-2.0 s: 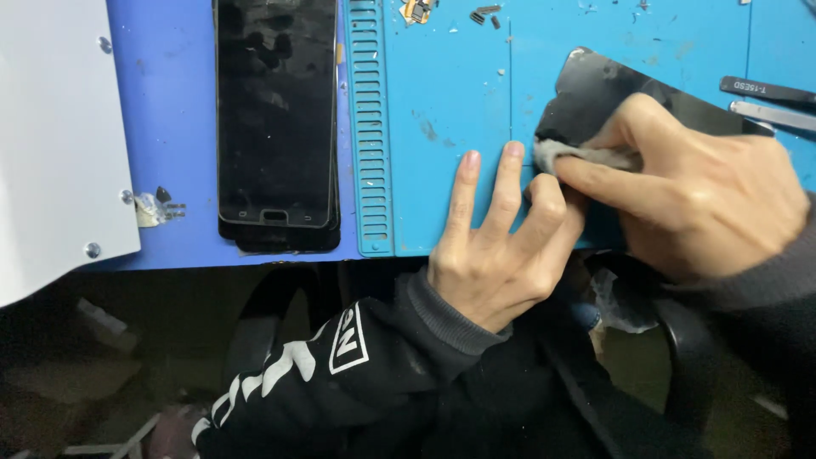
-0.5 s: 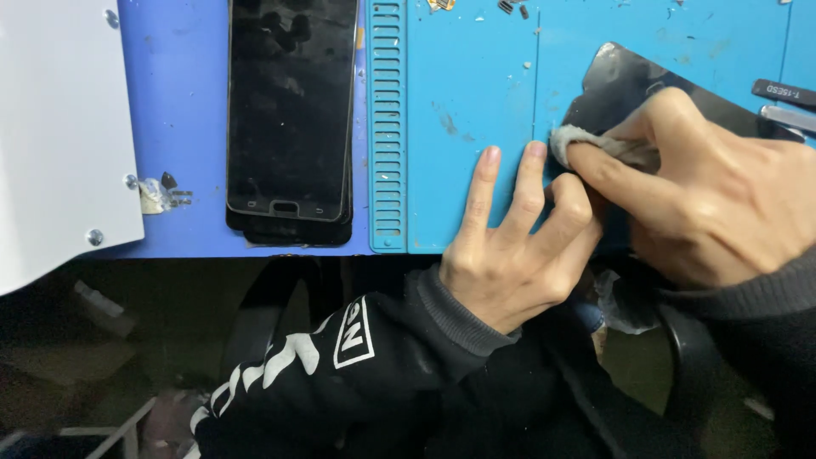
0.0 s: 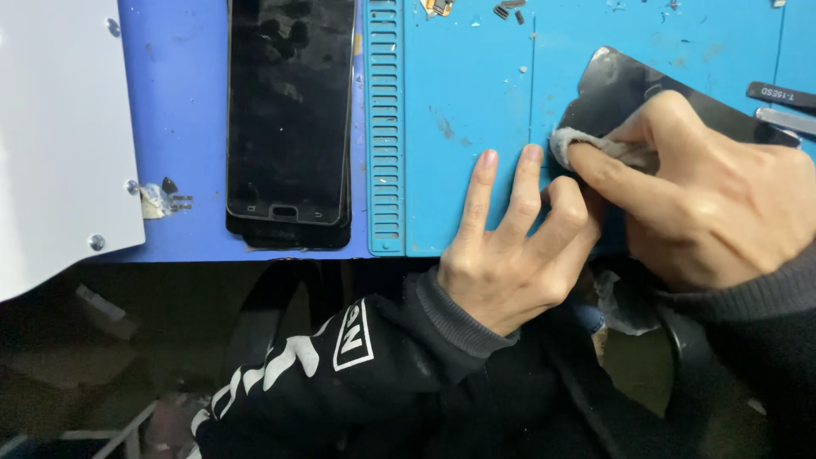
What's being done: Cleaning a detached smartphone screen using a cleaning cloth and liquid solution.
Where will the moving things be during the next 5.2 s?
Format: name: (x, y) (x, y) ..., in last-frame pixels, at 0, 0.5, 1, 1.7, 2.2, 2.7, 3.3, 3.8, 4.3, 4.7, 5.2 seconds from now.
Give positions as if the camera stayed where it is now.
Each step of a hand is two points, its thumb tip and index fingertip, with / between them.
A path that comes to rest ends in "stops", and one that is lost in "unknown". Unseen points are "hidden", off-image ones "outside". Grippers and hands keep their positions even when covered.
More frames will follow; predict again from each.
gray cleaning cloth: (594, 149) (587, 149) (592, 148) (589, 151) (583, 153) (579, 152) (598, 157) (580, 151) (601, 158) (582, 156) (646, 159)
left hand: (570, 215)/(561, 203) (566, 219)/(561, 200) (567, 214)/(557, 203) (570, 217)/(565, 198) (566, 218)/(564, 196) (562, 219)/(560, 198) (566, 215)/(564, 197) (566, 216)/(559, 202) (574, 216)/(570, 198) (565, 219)/(562, 198) (563, 217)/(582, 184)
right hand: (634, 196)/(583, 152) (636, 203)/(577, 152) (632, 191)/(585, 152) (628, 192)/(580, 156) (623, 195)/(575, 158) (616, 190)/(570, 154) (627, 188)/(581, 154) (623, 193)/(573, 160) (637, 189)/(581, 157) (619, 190)/(564, 157) (687, 190)/(628, 159)

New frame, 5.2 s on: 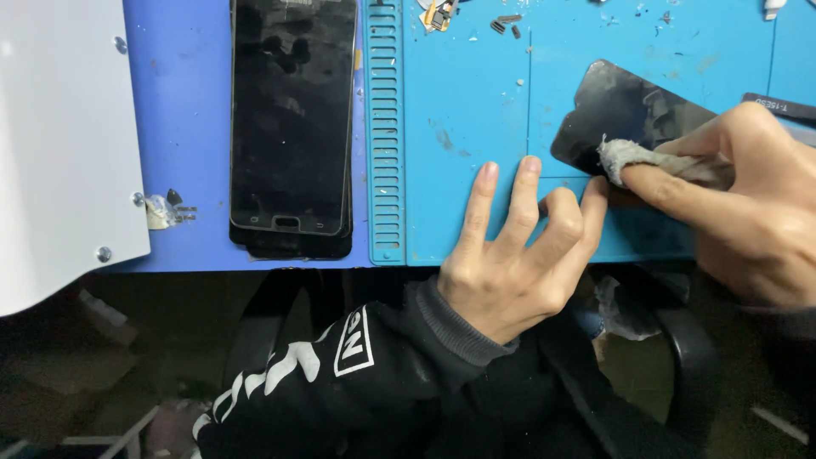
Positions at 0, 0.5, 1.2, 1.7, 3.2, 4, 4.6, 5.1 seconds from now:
detached black smartphone screen: (669, 143) (669, 143) (669, 143) (669, 143) (669, 143) (669, 143) (811, 206) outside
gray cleaning cloth: (648, 163) (597, 142) (612, 178) (594, 172) (636, 157) outside outside outside
left hand: (565, 221)/(584, 188) (566, 222)/(572, 198) (562, 221)/(562, 205) (567, 227)/(560, 216) (557, 229)/(590, 194) (590, 279)/(645, 202) (753, 259)/outside (812, 261)/outside
right hand: (688, 194)/(630, 163) (660, 201)/(588, 157) (669, 226)/(587, 176) (653, 190)/(581, 147) (679, 172)/(649, 133) (804, 277)/(809, 238) outside outside

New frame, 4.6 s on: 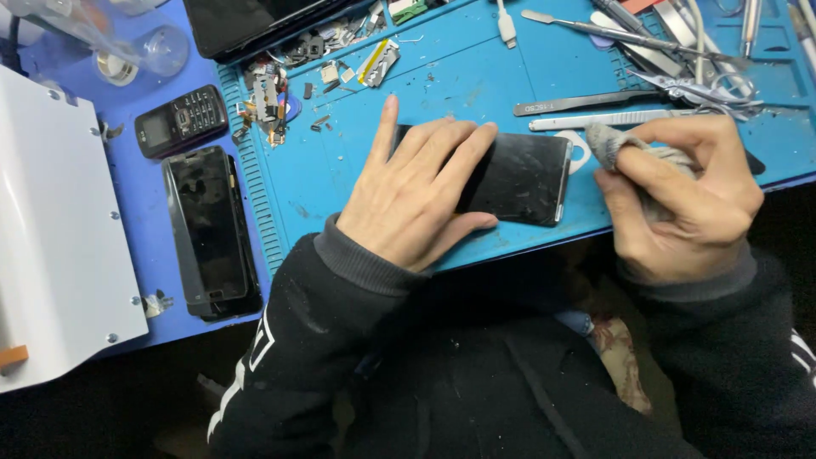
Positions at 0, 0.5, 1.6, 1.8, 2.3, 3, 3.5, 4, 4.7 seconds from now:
detached black smartphone screen: (485, 173) (496, 190) (422, 177) (412, 164) (416, 199) (475, 171) (446, 184) (403, 196) (426, 173)
gray cleaning cloth: (637, 158) (632, 150) (515, 246) (500, 251) hidden hidden hidden (588, 83) (571, 116)
left hand: (492, 224)/(485, 124) (511, 214)/(505, 146) (334, 197)/(344, 165) (353, 200)/(391, 199) (306, 221)/(315, 165) (381, 305)/(400, 282) (395, 241)/(324, 149) (353, 232)/(330, 189) (379, 174)/(372, 137)
right hand: (603, 171)/(613, 152) (612, 183)/(614, 156) (476, 192)/(484, 209) (474, 183)/(481, 203) (482, 216)/(492, 222) (516, 190)/(526, 219) (481, 128)/(483, 148) (565, 117)/(561, 76) (545, 124)/(566, 113)

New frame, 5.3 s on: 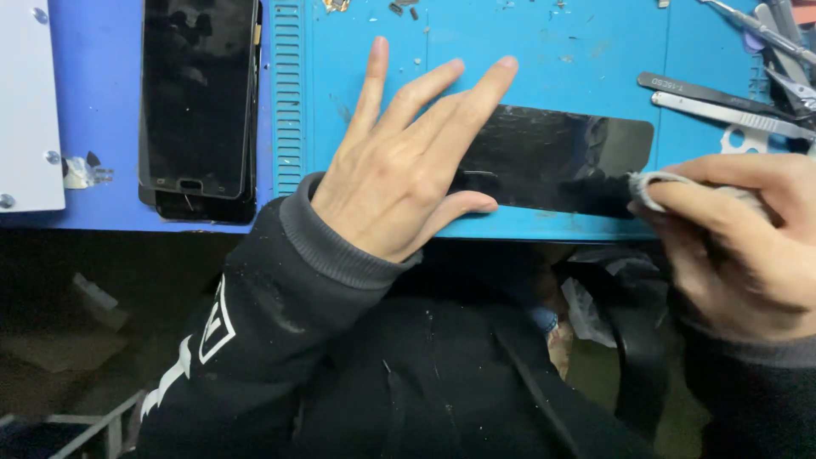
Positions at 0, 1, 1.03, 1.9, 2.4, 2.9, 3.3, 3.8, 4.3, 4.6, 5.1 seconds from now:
detached black smartphone screen: (548, 159) (530, 143) stops
gray cleaning cloth: (682, 194) (595, 165) (570, 161) (646, 170) (522, 189) (560, 199) (545, 195) (556, 184) (529, 161) stops
left hand: (486, 211)/(502, 73) (463, 225)/(486, 194) (458, 228)/(485, 195) (457, 256)/(467, 224) (426, 200)/(439, 177) (425, 196)/(440, 176) (424, 196)/(433, 186) (423, 194)/(429, 192) (424, 204)/(440, 182) stops
right hand: (663, 199)/(664, 180) (635, 231)/(571, 176) (620, 223)/(561, 173) (696, 225)/(644, 173) (566, 239)/(517, 202) (592, 233)/(532, 208) (584, 258)/(520, 205) (617, 238)/(538, 185) (595, 226)/(521, 176) (593, 213)/(524, 175) (595, 209)/(521, 167)

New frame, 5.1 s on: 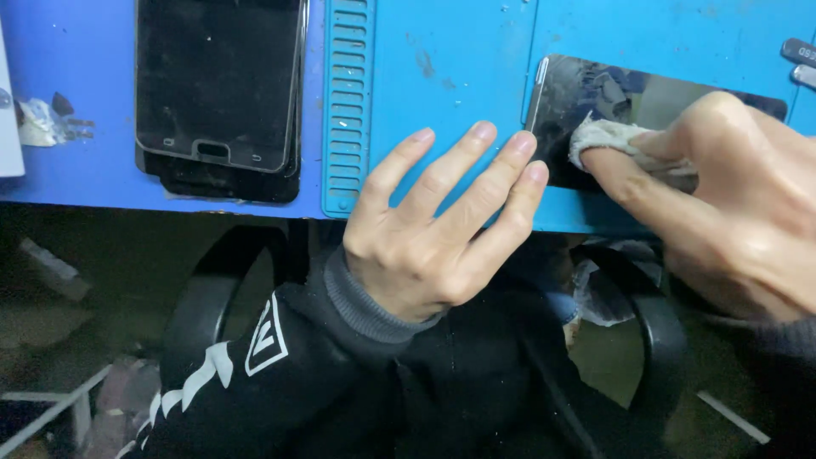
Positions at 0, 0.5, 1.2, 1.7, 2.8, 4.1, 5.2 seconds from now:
gray cleaning cloth: (617, 145) (623, 151) (622, 152) (627, 155) (634, 153) (585, 118) (582, 80)
left hand: (510, 195)/(538, 167) (512, 199)/(538, 173) (512, 200)/(537, 180) (515, 203)/(540, 178) (512, 201)/(537, 178) (513, 207)/(531, 184) (509, 216)/(531, 193)
right hand: (682, 212)/(606, 157) (681, 227)/(598, 163) (693, 202)/(608, 157) (696, 208)/(608, 160) (673, 209)/(608, 158) (618, 201)/(556, 142) (605, 136)/(572, 86)

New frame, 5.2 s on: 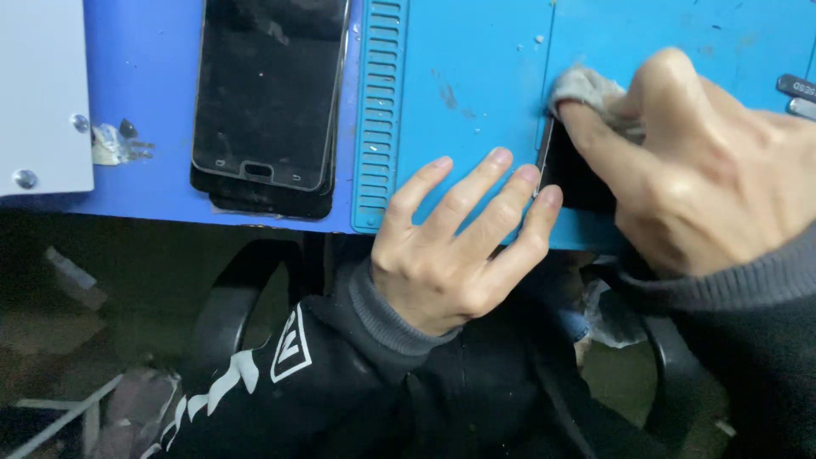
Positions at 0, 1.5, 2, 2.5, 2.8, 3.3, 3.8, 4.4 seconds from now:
gray cleaning cloth: (593, 96) (582, 103) (705, 424) outside outside outside outside outside
left hand: (525, 221)/(546, 199) (519, 222)/(545, 198) (564, 376)/(605, 340) outside outside outside outside outside/(459, 429)
right hand: (615, 148)/(583, 101) (605, 175)/(567, 130) outside/(651, 439) unknown

